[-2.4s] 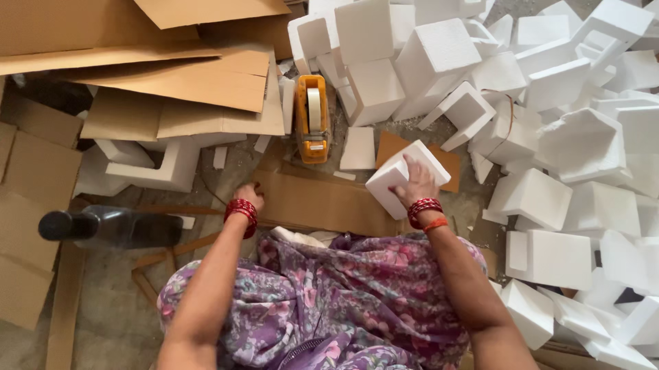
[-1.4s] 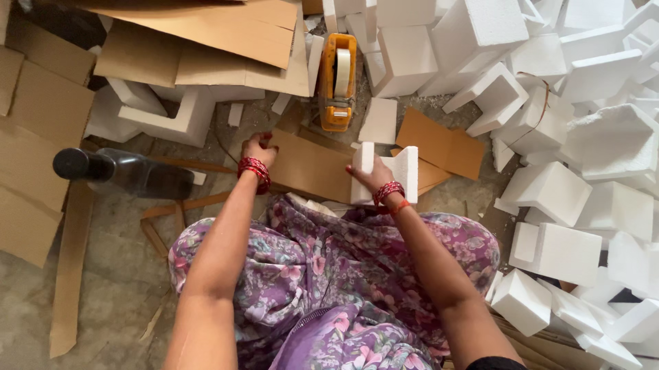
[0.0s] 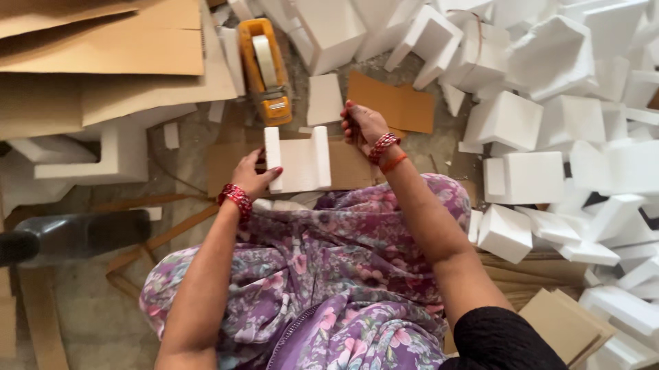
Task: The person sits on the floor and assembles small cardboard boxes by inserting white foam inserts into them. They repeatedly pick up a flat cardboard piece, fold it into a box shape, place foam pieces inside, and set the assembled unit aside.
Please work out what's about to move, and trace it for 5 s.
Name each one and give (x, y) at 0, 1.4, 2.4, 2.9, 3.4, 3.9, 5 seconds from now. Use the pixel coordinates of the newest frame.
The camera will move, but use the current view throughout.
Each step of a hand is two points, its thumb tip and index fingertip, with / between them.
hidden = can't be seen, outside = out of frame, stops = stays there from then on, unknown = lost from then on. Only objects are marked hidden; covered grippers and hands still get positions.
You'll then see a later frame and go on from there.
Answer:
white U-shaped foam insert: (298, 162) (296, 161) (290, 154) (290, 150) (295, 154) (294, 169) (293, 172)
long tan cardboard strip: (340, 164) (336, 159) (325, 158) (325, 153) (289, 188) hidden hidden
left hand: (279, 169)/(261, 149) (278, 168)/(260, 149) (275, 165)/(251, 147) (283, 166)/(241, 127) (263, 174)/(272, 141) (281, 205)/(296, 152) (280, 208)/(292, 152)
right hand: (347, 107)/(342, 119) (357, 154)/(370, 151) (331, 169)/(321, 137) (311, 166)/(319, 134) (321, 147)/(310, 125) (299, 154)/(291, 119) (290, 159)/(281, 140)

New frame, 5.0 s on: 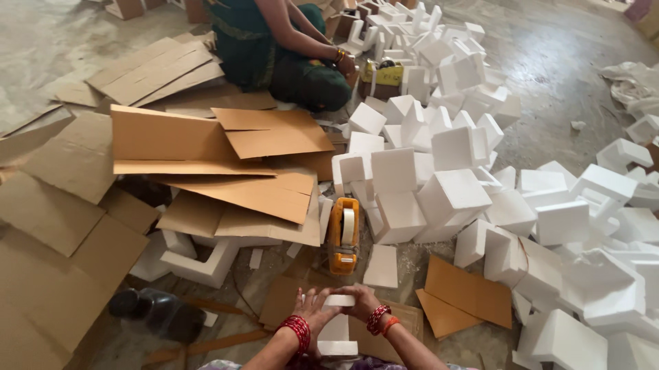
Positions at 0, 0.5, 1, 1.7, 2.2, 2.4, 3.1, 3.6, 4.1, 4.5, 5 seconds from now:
white U-shaped foam insert: (336, 327) (334, 332) (337, 325) (328, 332) (323, 332) (325, 332) (329, 323) (325, 318) (294, 336) (293, 344) (319, 353)
long tan cardboard strip: hidden hidden hidden hidden hidden hidden (333, 292) (330, 287) outside outside outside
orange-brown creased cardboard piece: (468, 291) (468, 291) (468, 291) (468, 291) (468, 291) (461, 287) (465, 293) (394, 263) (328, 297) (322, 306) (324, 304)
left hand: (314, 360)/(340, 307) (318, 359)/(334, 312) (321, 353)/(336, 307) (303, 368)/(325, 319) (299, 369)/(317, 322) (303, 367)/(320, 323) (309, 360)/(328, 313) (306, 351)/(323, 308) (296, 315)/(308, 284) (307, 305)/(305, 287) (305, 305)/(306, 284)
right hand: (336, 313)/(332, 294) (330, 313)/(324, 276) (339, 304)/(327, 283) (497, 332)/(503, 313) (459, 326)/(459, 302) (453, 300)/(446, 279) (477, 298)/(478, 293) (410, 293)/(409, 279) (342, 315)/(342, 304) (341, 319)/(337, 312) (342, 311)/(335, 309)

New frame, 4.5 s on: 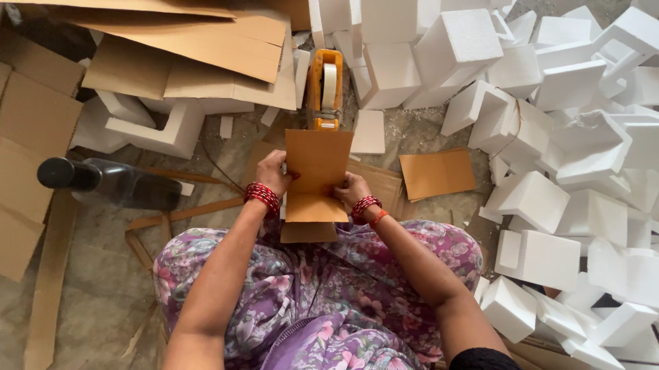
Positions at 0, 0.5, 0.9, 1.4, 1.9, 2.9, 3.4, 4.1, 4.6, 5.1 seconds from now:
white U-shaped foam insert: (285, 209) (310, 216) (311, 213) (312, 204) (311, 202) (315, 195) (312, 194) (315, 187) (316, 191) (316, 194)
orange-brown creased cardboard piece: (316, 175) (318, 174) (317, 177) (314, 186) (315, 188) (318, 182) (315, 182) (320, 176) (323, 181) (325, 184)
left hand: (297, 173)/(295, 156) (295, 173)/(296, 152) (295, 172)/(296, 152) (303, 172)/(299, 164) (308, 169)/(297, 163) (307, 167)/(306, 155) (300, 169)/(312, 156) (307, 165)/(321, 153) (304, 169)/(322, 157) (308, 172)/(323, 161)
right hand: (331, 187)/(328, 180) (333, 179)/(326, 177) (330, 183)/(322, 180) (318, 185)/(323, 190) (313, 188)/(330, 193) (324, 174)/(320, 154) (328, 156)/(328, 140) (336, 144)/(336, 149) (330, 191)/(330, 192) (330, 174)/(341, 171)

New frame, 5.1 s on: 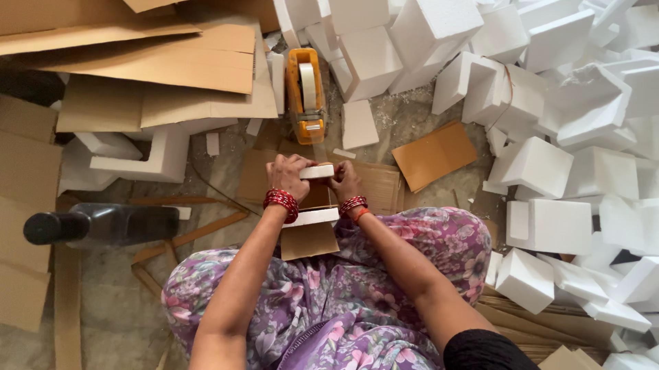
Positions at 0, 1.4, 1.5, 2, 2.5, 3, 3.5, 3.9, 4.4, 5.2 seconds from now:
white U-shaped foam insert: (313, 198) (320, 200) (319, 197) (313, 194) (312, 196) (335, 184) (342, 195) stops
long tan cardboard strip: (309, 241) (316, 243) (313, 238) (310, 237) (310, 242) (348, 231) (349, 237) stops
orange-brown creased cardboard piece: (317, 193) (323, 195) (322, 191) (316, 189) (312, 192) (330, 180) (336, 191) (338, 189) (326, 189) (328, 191)
left hand: (300, 180)/(314, 166) (305, 180)/(313, 166) (305, 178)/(311, 166) (296, 176)/(302, 161) (292, 180)/(296, 164) (301, 172)/(304, 157) (319, 179)/(322, 163) (320, 177)/(320, 160) (319, 173)/(326, 154) (325, 176)/(326, 156)
right hand: (325, 175)/(336, 170) (316, 151)/(321, 153) (315, 164)/(324, 164) (322, 150)/(315, 137) (313, 176)/(318, 150) (355, 148)/(341, 133) (319, 117)/(327, 122) (328, 131)/(328, 136) (335, 179)/(334, 182) (331, 186)/(326, 180)

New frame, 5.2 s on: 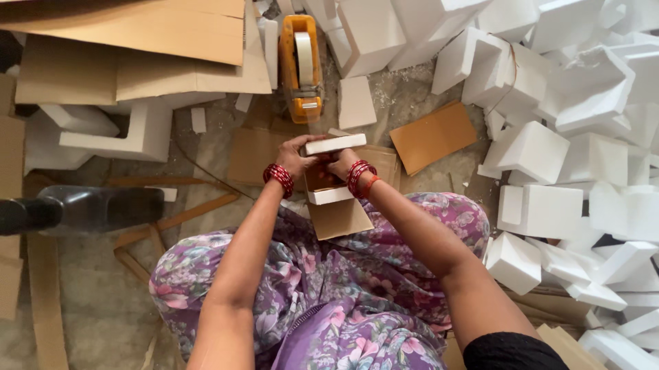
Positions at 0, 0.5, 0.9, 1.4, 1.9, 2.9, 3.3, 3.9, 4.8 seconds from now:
white U-shaped foam insert: (333, 175) (334, 173) (336, 171) (335, 174) (337, 177) (347, 169) (340, 147) (320, 164) (320, 157)
long tan cardboard strip: (340, 219) (339, 217) (339, 215) (338, 217) (344, 219) (321, 204) (311, 146) (295, 189) (310, 120)
orange-brown creased cardboard piece: (322, 173) (330, 169) (332, 167) (330, 171) (335, 173) (347, 160) (341, 160) (318, 164) (317, 157)
left hand: (321, 157)/(323, 136) (317, 155)/(313, 137) (318, 155)/(314, 141) (319, 155)/(312, 143) (323, 160)/(316, 135) (312, 153)/(294, 151) (341, 162)/(313, 128) (287, 155)/(307, 127) (291, 141)/(310, 117)
right hand: (325, 167)/(320, 161) (325, 119)/(327, 116) (313, 108)/(312, 115) (316, 112)/(316, 114) (330, 139)/(335, 135) (356, 153)/(367, 141) (346, 152)/(365, 157) (331, 132)/(347, 100) (324, 87)/(325, 82)

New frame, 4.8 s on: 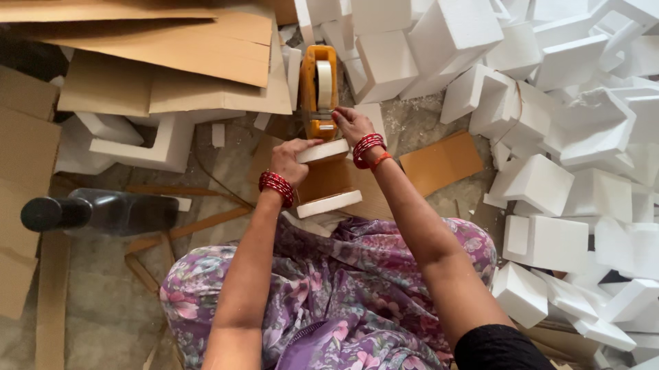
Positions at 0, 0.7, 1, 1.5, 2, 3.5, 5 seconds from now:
white U-shaped foam insert: (326, 179) (318, 187) (318, 186) (318, 186) (319, 186) (315, 189) (318, 195)
long tan cardboard strip: (319, 143) hidden hidden hidden hidden (313, 154) (323, 159)
orange-brown creased cardboard piece: (324, 179) (316, 187) (315, 187) (317, 186) (317, 185) (314, 188) (317, 194)
left hand: (300, 162)/(319, 141) (297, 165)/(317, 151) (297, 166)/(318, 151) (300, 164)/(319, 150) (301, 163)/(321, 150) (294, 169)/(315, 154) (298, 174)/(318, 160)
right hand: (334, 112)/(336, 106) (334, 107)/(336, 105) (327, 107)/(329, 117) (340, 136)/(339, 142) (339, 184)/(338, 183) (317, 133)/(317, 139) (327, 182)/(331, 154)

